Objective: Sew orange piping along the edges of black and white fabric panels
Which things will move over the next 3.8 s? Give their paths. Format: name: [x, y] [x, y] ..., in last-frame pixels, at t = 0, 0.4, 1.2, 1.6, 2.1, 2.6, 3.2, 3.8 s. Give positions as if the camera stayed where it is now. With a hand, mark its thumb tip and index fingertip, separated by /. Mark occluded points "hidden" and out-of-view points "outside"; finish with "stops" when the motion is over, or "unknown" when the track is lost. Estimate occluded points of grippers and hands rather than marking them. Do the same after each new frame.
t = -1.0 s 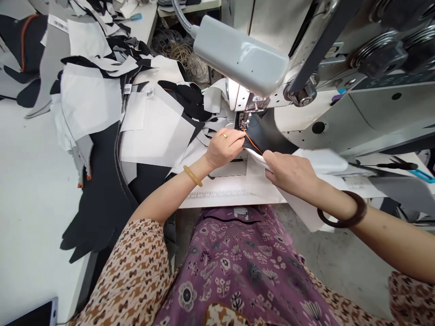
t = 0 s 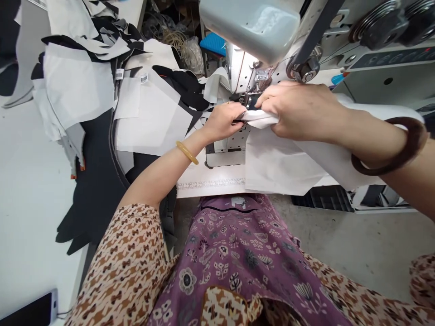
black and white fabric panel with orange piping: [285, 152] [279, 155] [291, 156] [283, 149] [277, 154] [278, 156] [281, 148] [263, 147]
left hand: [245, 121]/[242, 121] [246, 122]/[240, 123] [245, 126]/[243, 130] [240, 125]/[245, 123] [245, 120]/[237, 123] [252, 123]/[238, 124] [240, 126]/[245, 125] [241, 140]/[236, 133]
right hand: [281, 122]/[273, 120] [277, 120]/[269, 120] [265, 141]/[259, 149] [267, 135]/[261, 143] [269, 118]/[264, 119] [261, 119]/[260, 119] [257, 137]/[253, 146] [244, 179]/[248, 171]

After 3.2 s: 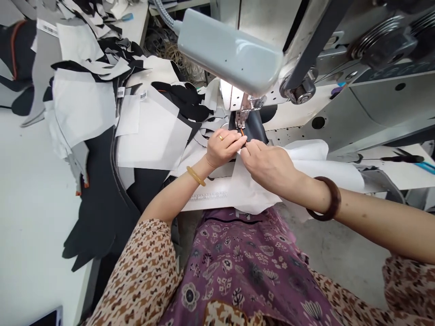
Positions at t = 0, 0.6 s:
black and white fabric panel with orange piping: [282, 163] [264, 160]
left hand: [239, 140]/[244, 138] [240, 154]/[234, 147]
right hand: [256, 153]/[252, 161] [246, 193]/[250, 183]

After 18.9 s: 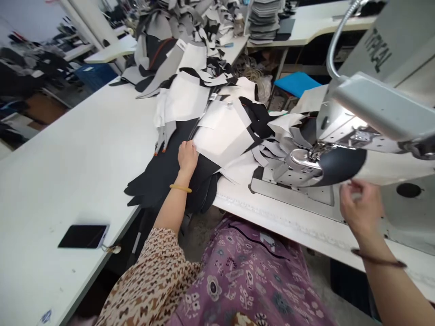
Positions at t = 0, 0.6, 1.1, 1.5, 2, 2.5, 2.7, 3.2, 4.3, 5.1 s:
long black and white fabric panel with orange piping: [221, 136] [223, 137] [257, 165] [294, 231] [278, 226] [291, 223] [288, 210] [294, 211] [323, 217] [320, 216]
left hand: [193, 147]/[193, 142] [196, 154]/[199, 154] [248, 173]/[243, 175] [240, 174]/[234, 175] [259, 176]/[257, 177] [294, 160]/[294, 156] [303, 145]/[302, 135] [293, 162]/[301, 167] [304, 173]/[316, 165] [300, 175]/[314, 168]
right hand: [342, 187]/[351, 180] [301, 231]/[302, 226] [271, 216]/[271, 211] unknown

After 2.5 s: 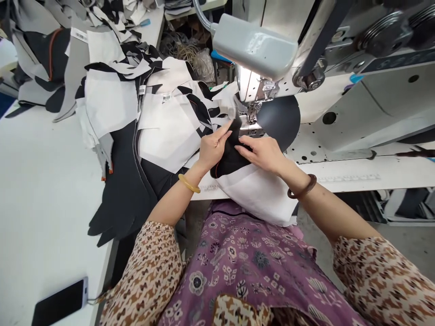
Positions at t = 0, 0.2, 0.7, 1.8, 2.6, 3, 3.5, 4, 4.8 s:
long black and white fabric panel with orange piping: [257, 186] [253, 176] [257, 174] [280, 168] [276, 169] [301, 171] [314, 155] [312, 154] [306, 149]
left hand: [231, 131]/[233, 127] [237, 113]/[235, 104] [236, 133]/[245, 135] [249, 139]/[256, 128] [246, 142]/[255, 131] [244, 143]/[253, 131] [239, 145]/[251, 133] [246, 147]/[254, 137] [251, 147]/[257, 139]
right hand: [237, 148]/[241, 147] [241, 132]/[248, 137] [258, 130]/[265, 141] [264, 107]/[265, 112] [265, 125]/[266, 122] [242, 172]/[249, 166] [266, 164]/[257, 166] [273, 163]/[264, 162] [281, 165]/[260, 158]

